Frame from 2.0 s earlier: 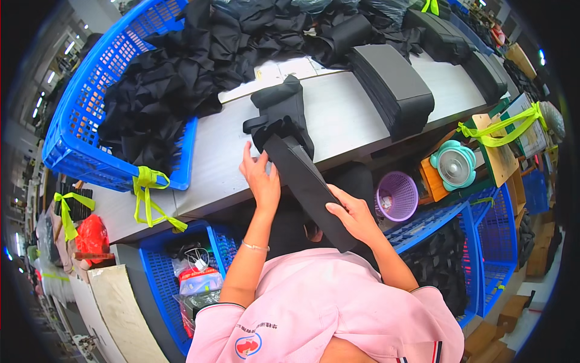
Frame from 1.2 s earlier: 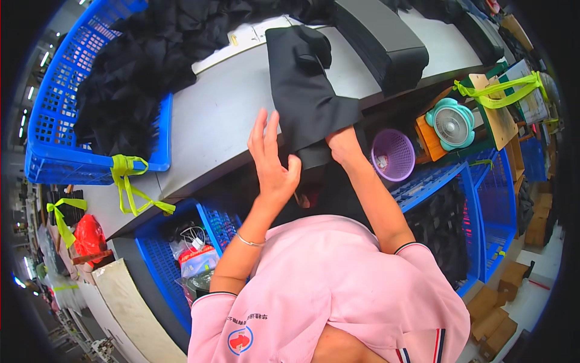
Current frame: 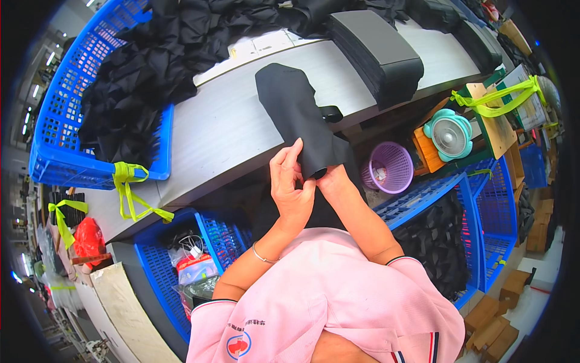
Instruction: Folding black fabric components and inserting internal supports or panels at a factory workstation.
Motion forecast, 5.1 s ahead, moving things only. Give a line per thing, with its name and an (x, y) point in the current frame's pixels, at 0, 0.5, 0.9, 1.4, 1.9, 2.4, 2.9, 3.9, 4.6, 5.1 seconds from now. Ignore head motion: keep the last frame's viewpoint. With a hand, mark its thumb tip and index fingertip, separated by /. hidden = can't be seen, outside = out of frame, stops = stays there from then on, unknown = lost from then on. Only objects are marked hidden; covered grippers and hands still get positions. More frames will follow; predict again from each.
black fabric pouch with loop: (299, 118) (307, 114) (300, 117) (284, 100) (278, 121) (274, 144) (296, 169) (445, 214) hidden hidden
left hand: (306, 177)/(301, 142) (291, 174)/(278, 145) (269, 174)/(272, 159) (291, 169)/(297, 172) (276, 179)/(271, 178) (269, 159)/(261, 150) (269, 165)/(275, 160) (297, 175)/(297, 168) (227, 148)/(221, 140) (235, 150)/(227, 140)
right hand: (320, 129)/(305, 133) (316, 128)/(308, 123) (292, 157)/(289, 151) (281, 176)/(274, 157) (279, 171)/(281, 166) (321, 177)/(318, 172) (314, 159)/(307, 158) (456, 218)/(465, 217) (329, 120)/(327, 108) (294, 56)/(301, 44)

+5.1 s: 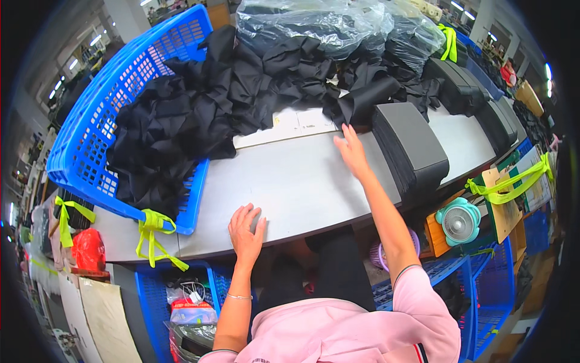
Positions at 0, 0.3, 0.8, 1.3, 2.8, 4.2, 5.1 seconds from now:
black fabric pouch with loop: (364, 100) (297, 175) (322, 204) (333, 209) (299, 223) (309, 274) (307, 280)
left hand: (263, 222)/(257, 211) (307, 211)/(300, 190) (351, 253)/(353, 248) (348, 264)/(351, 261) (262, 179)/(267, 177) (294, 224)/(296, 223) (333, 246)/(336, 230)
right hand: (335, 139)/(343, 126) (329, 224)/(329, 204) (306, 225)/(301, 215) (296, 197)/(292, 190) (337, 270)/(327, 264) (330, 256)/(318, 248) (284, 296)/(276, 286)

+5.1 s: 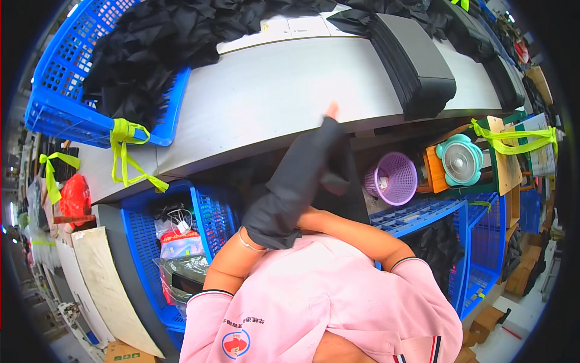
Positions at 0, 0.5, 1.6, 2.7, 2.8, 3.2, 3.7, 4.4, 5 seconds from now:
black fabric pouch with loop: (295, 186) (267, 204) (258, 152) (284, 80) (283, 79) (271, 89) (268, 87) (282, 69) (297, 68)
left hand: (325, 142)/(328, 128) (277, 141)/(291, 132) (252, 164)/(256, 145) (268, 102)/(279, 102) (280, 109)/(289, 108) (269, 128)/(271, 118) (273, 124)/(275, 112) (257, 120)/(246, 100) (287, 82)/(279, 67)
right hand: (271, 215)/(262, 204) (303, 170)/(308, 166) (319, 184)/(325, 174) (307, 113)/(308, 101) (307, 115)/(308, 103) (315, 110)/(311, 106) (295, 119)/(297, 110) (329, 106)/(331, 96) (413, 63)/(423, 61)

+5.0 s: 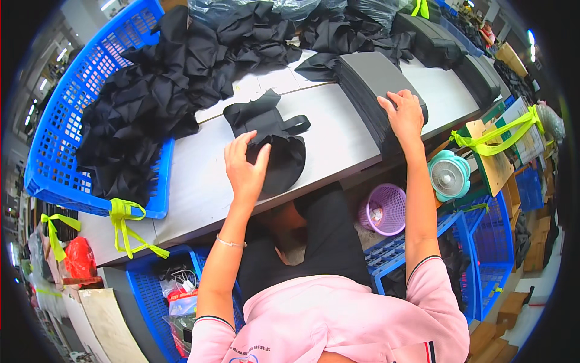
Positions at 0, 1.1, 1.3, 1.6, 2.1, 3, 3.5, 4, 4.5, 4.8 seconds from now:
black fabric pouch with loop: (270, 141) (253, 161) (253, 161) (253, 161) (263, 141) (292, 180) (288, 191) (280, 193) (280, 169) (284, 165)
grey-black support panel: (382, 82) (253, 191) (253, 206) (261, 213) (304, 213) (315, 222) (316, 230) (309, 231) hidden hidden
left hand: (265, 148)/(256, 135) (252, 230)/(286, 182) (243, 227)/(275, 185) (269, 210)/(281, 203) (254, 177)/(252, 161) (302, 227)/(278, 193) (299, 232)/(297, 204) (299, 234)/(289, 206) (262, 216)/(259, 200) (270, 215)/(277, 208)
right hand: (384, 101)/(394, 95) (297, 242)/(297, 238) (301, 253)/(298, 248) (310, 240)/(317, 218) (325, 236)/(326, 206) (327, 181)/(313, 170) (326, 193)/(307, 186) (320, 197)/(305, 190) (295, 194)/(295, 179) (287, 206)/(283, 190)

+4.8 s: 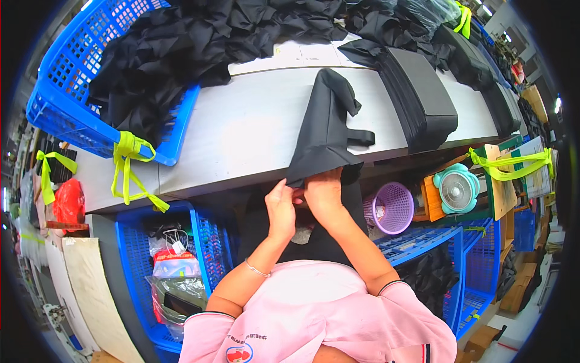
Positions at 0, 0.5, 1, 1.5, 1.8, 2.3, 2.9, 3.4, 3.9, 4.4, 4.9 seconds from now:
black fabric pouch with loop: (326, 129) (311, 120) (314, 133) (336, 160) (351, 173) (421, 249) hidden hidden hidden hidden hidden
black fabric pouch with loop: hidden hidden hidden hidden hidden hidden hidden (211, 75) (268, 129) (293, 174) (343, 199)
left hand: (288, 183)/(296, 178) (301, 190)/(307, 203) (284, 200)/(284, 198) (305, 156)/(305, 119) (312, 164)/(310, 126) (276, 147)/(275, 132) (221, 117)/(220, 105) (209, 88)/(200, 80) (281, 168)/(288, 168) (330, 231)/(335, 233) (330, 207)/(330, 187)
right hand: (307, 178)/(307, 160) (291, 180)/(289, 164) (291, 189)/(293, 178) (308, 210)/(313, 190) (336, 197)/(340, 185) (394, 274)/(394, 269) (414, 292)/(416, 291) (394, 234)/(396, 225) (294, 187)/(290, 181) (301, 158)/(302, 144) (314, 144)/(315, 133)

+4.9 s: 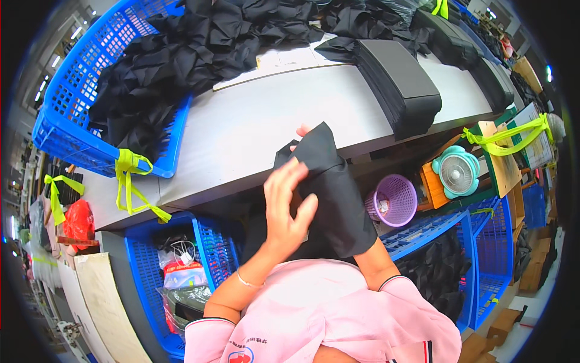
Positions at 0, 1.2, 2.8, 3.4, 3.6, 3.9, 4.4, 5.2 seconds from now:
black fabric pouch with loop: (331, 191) (324, 145) (339, 236) (283, 212) (277, 214) (278, 213) (280, 194) (280, 203)
left hand: (315, 198)/(313, 179) (313, 160)/(316, 155) (330, 223)/(346, 224) (282, 161)/(287, 146) (281, 177)/(291, 158) (305, 208)/(305, 192) (306, 195)/(309, 165) (307, 196)/(306, 177)
right hand: (298, 142)/(299, 132) (325, 115)/(323, 110) (285, 200)/(287, 206) (301, 204)/(298, 207) (333, 186)/(327, 189) (323, 197)/(318, 205) (324, 179)/(339, 148) (319, 180)/(324, 166)

